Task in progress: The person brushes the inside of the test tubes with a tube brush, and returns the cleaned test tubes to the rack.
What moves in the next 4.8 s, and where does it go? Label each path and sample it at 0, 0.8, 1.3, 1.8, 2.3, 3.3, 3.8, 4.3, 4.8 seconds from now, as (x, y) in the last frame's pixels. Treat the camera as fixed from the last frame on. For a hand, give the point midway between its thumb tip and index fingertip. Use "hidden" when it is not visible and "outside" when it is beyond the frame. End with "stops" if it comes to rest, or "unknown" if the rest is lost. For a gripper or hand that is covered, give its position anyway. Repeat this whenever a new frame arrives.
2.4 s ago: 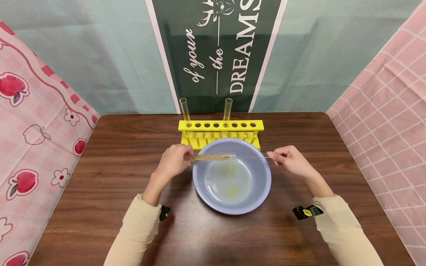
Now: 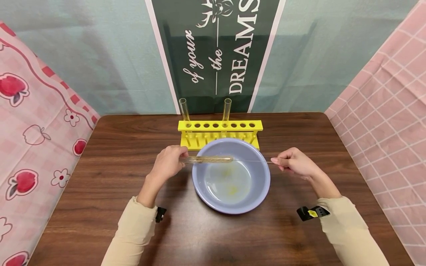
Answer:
clear glass test tube: (206, 160) (200, 162) (197, 163) (192, 163) (185, 163) (190, 164) (192, 167) stops
wire tube brush with tan bristles: (233, 160) (236, 161) (239, 162) (246, 162) (254, 162) (252, 162) (254, 163) (252, 162) (250, 164)
left hand: (187, 163) (183, 167) (180, 168) (174, 168) (167, 167) (172, 169) (174, 170) stops
right hand: (284, 166) (284, 167) (289, 168) (297, 169) (305, 167) (300, 167) (302, 166) (300, 168) (298, 171)

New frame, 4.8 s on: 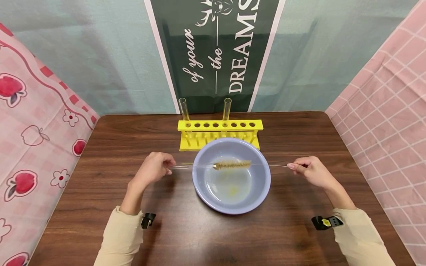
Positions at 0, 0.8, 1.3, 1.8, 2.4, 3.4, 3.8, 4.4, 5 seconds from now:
clear glass test tube: (193, 167) (203, 165) (210, 165) (216, 163) (223, 163) (224, 156) (219, 160) (215, 161) (214, 161)
wire tube brush with tan bristles: (250, 164) (235, 164) (226, 165) (223, 164) (219, 163) (220, 156) (219, 160) (220, 161) (224, 160)
left hand: (176, 171) (185, 169) (192, 168) (197, 168) (204, 167) (203, 158) (204, 163) (204, 167) (199, 167)
right hand: (299, 171) (283, 172) (271, 173) (268, 172) (263, 169) (264, 159) (264, 163) (266, 161) (271, 162)

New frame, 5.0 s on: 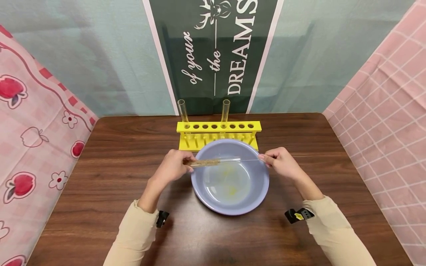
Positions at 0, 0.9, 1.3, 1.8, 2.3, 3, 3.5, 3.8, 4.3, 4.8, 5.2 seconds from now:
clear glass test tube: (213, 162) (208, 163) (206, 163) (206, 162) (206, 163) (208, 162) (208, 163) (207, 163) (206, 163) (204, 163) (201, 164)
wire tube brush with tan bristles: (222, 161) (225, 162) (227, 162) (229, 161) (234, 161) (238, 160) (239, 161) (241, 161) (246, 161) (248, 160) (249, 160)
left hand: (198, 168) (189, 167) (190, 169) (191, 169) (192, 168) (193, 168) (193, 169) (193, 169) (191, 168) (189, 168) (185, 169)
right hand: (270, 163) (273, 165) (274, 166) (278, 164) (285, 161) (288, 161) (289, 162) (292, 162) (299, 161) stops

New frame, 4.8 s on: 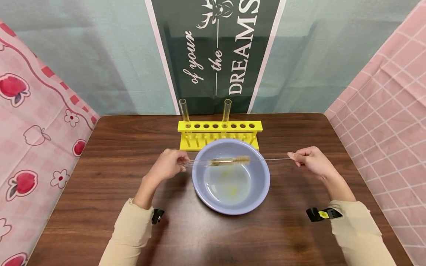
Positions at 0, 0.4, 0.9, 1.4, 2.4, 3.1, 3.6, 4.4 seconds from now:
clear glass test tube: (205, 163) (202, 163) (199, 164) (198, 165) (198, 165) (199, 165) (204, 163) (218, 167)
wire tube brush with tan bristles: (249, 160) (250, 160) (253, 161) (256, 162) (255, 165) (245, 163) (234, 162) (218, 167)
left hand: (190, 167) (186, 169) (182, 170) (181, 170) (181, 170) (182, 170) (187, 168) (202, 172)
right hand: (302, 161) (300, 162) (304, 164) (308, 165) (307, 170) (296, 168) (281, 166) (261, 172)

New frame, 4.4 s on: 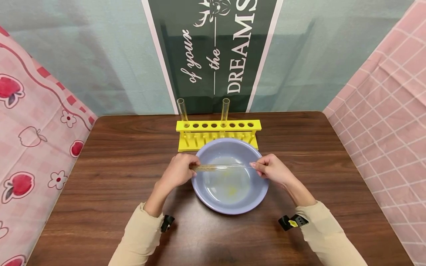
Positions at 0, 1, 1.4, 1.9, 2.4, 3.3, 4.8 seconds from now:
clear glass test tube: (217, 167) (214, 167) (213, 165) (215, 160) (215, 159) (211, 161) (209, 161)
wire tube brush with tan bristles: (217, 167) (216, 167) (216, 165) (218, 160) (220, 159) (219, 160) (224, 161)
left hand: (201, 172) (198, 174) (198, 172) (200, 164) (199, 162) (196, 166) (190, 165)
right hand: (260, 171) (258, 166) (260, 167) (265, 163) (267, 161) (265, 163) (273, 165)

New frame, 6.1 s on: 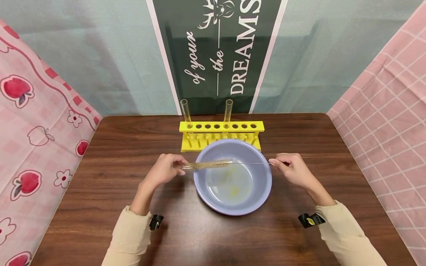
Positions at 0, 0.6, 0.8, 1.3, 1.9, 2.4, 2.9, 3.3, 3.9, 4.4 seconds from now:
clear glass test tube: (204, 165) (204, 165) (204, 164) (203, 165) (199, 167) (196, 169) (194, 169) (193, 169) (187, 165) (189, 165)
wire tube brush with tan bristles: (231, 163) (234, 164) (235, 164) (238, 164) (241, 165) (244, 165) (249, 165) (252, 165) (262, 162) (258, 161)
left hand: (188, 171) (186, 169) (186, 169) (184, 169) (181, 171) (179, 173) (176, 173) (174, 173) (168, 171) (171, 171)
right hand: (281, 168) (285, 169) (287, 168) (292, 166) (293, 169) (297, 170) (303, 169) (307, 169) (317, 167) (311, 167)

